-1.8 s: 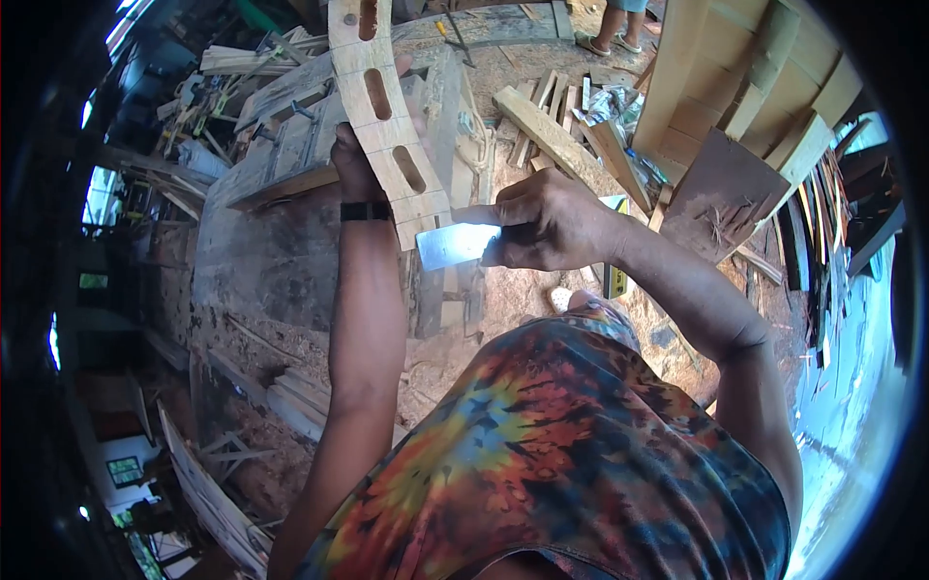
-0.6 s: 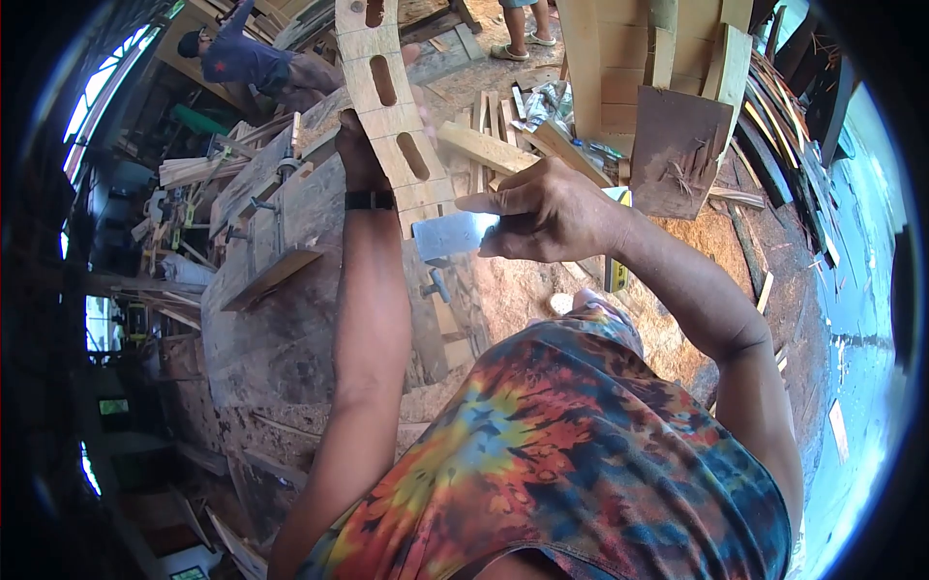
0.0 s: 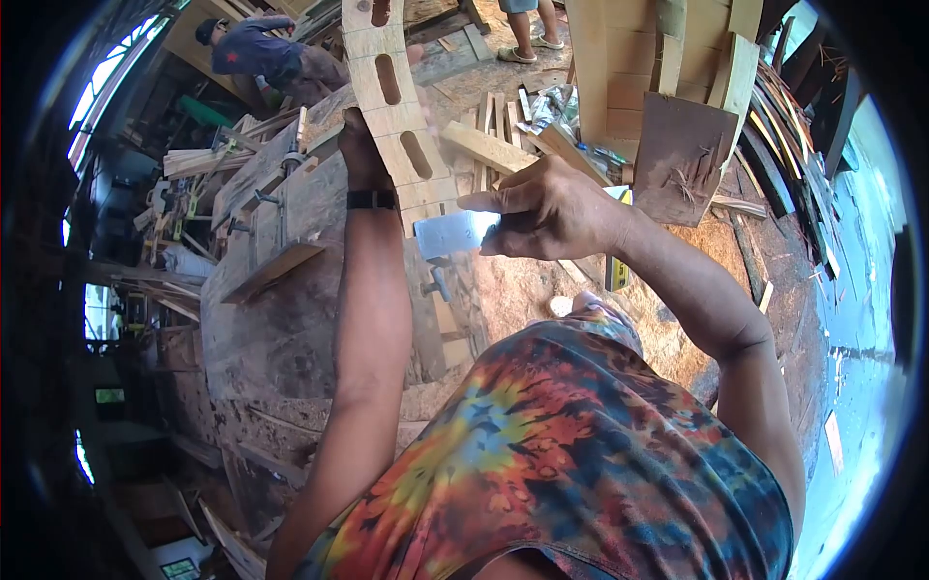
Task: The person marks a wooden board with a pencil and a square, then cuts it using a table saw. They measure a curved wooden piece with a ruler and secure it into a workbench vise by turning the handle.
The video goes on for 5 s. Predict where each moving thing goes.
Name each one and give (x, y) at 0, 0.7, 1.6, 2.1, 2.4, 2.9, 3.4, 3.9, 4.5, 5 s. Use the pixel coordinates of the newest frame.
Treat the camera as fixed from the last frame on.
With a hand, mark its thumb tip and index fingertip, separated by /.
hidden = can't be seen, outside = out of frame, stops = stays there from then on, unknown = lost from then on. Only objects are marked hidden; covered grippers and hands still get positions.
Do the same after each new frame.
curved wooden piece with slots: (389, 94) (387, 95) (386, 99) (377, 106) (266, 188) (241, 444) (330, 490) (363, 483) (368, 463) (360, 453)
try square with yellow handle: (482, 232) (487, 235) (484, 237) (469, 238) (552, 210) (561, 286) (323, 178) (306, 210) stops
left hand: (328, 110)/(412, 48) (323, 117)/(405, 48) (329, 120)/(406, 53) (319, 124)/(389, 65) (252, 248)/(297, 174) (255, 456)/(249, 409) (368, 508)/(354, 483) (386, 486)/(369, 464) (391, 462)/(377, 446) (378, 458)/(369, 437)
right hand: (495, 239)/(460, 201) (498, 243)/(463, 204) (498, 252)/(459, 204) (485, 248)/(452, 209) (534, 205)/(507, 175) (535, 266)/(536, 260) (340, 180)/(334, 168) (315, 220)/(309, 219) (300, 224)/(296, 214) (277, 212)/(282, 201)

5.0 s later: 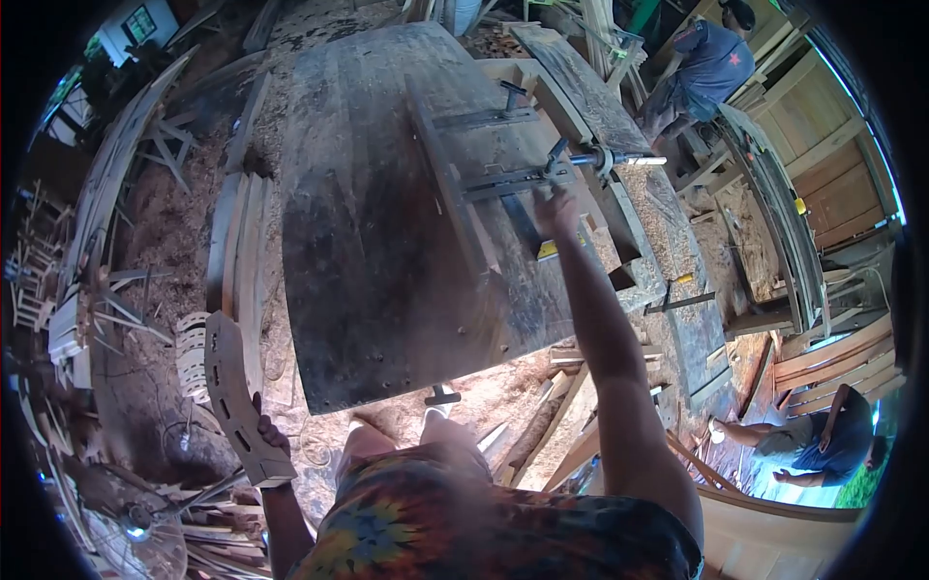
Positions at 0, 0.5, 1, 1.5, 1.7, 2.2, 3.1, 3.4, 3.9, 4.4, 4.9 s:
curved wooden piece with slots: (237, 402) (230, 440) (233, 425) (235, 418) (234, 417) (236, 415) (311, 340) (320, 339) (336, 353) stops
left hand: (240, 420)/(257, 389) (237, 460)/(251, 429) (238, 445)/(253, 416) (240, 440)/(254, 413) (241, 439)/(255, 412) (244, 438)/(257, 410) (306, 355)/(307, 342) (328, 344)/(322, 353) (309, 364)/(302, 368) (360, 379)/(354, 378) (379, 379)/(380, 378)
right hand: (533, 183)/(549, 183) (489, 149)/(502, 132) (424, 252)/(425, 244) (454, 241)/(455, 236) (458, 236)/(460, 233) (462, 229)/(463, 226) (546, 359)/(543, 362) (448, 400)/(462, 394) (442, 389)/(456, 374) (445, 392)/(451, 386) (437, 387)/(449, 378)

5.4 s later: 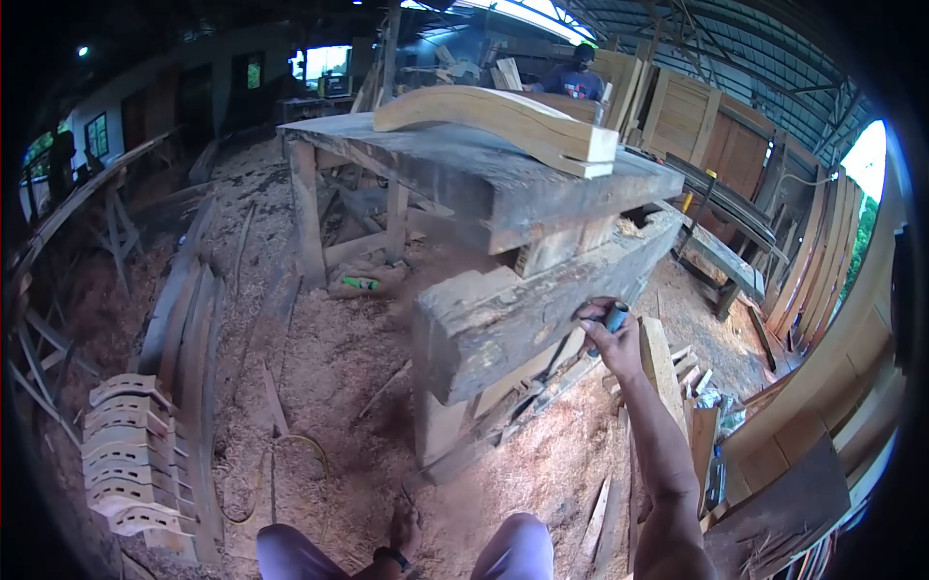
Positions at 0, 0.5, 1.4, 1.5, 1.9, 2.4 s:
left hand: (414, 508)/(408, 500) (416, 508)/(398, 481) (413, 512)/(397, 477) (413, 511)/(397, 477) (414, 506)/(404, 484) (403, 500)/(408, 494)
right hand: (583, 319)/(590, 299) (598, 329)/(611, 305) (602, 331)/(583, 311) (606, 335)/(585, 312) (611, 329)/(628, 299) (603, 330)/(612, 305)

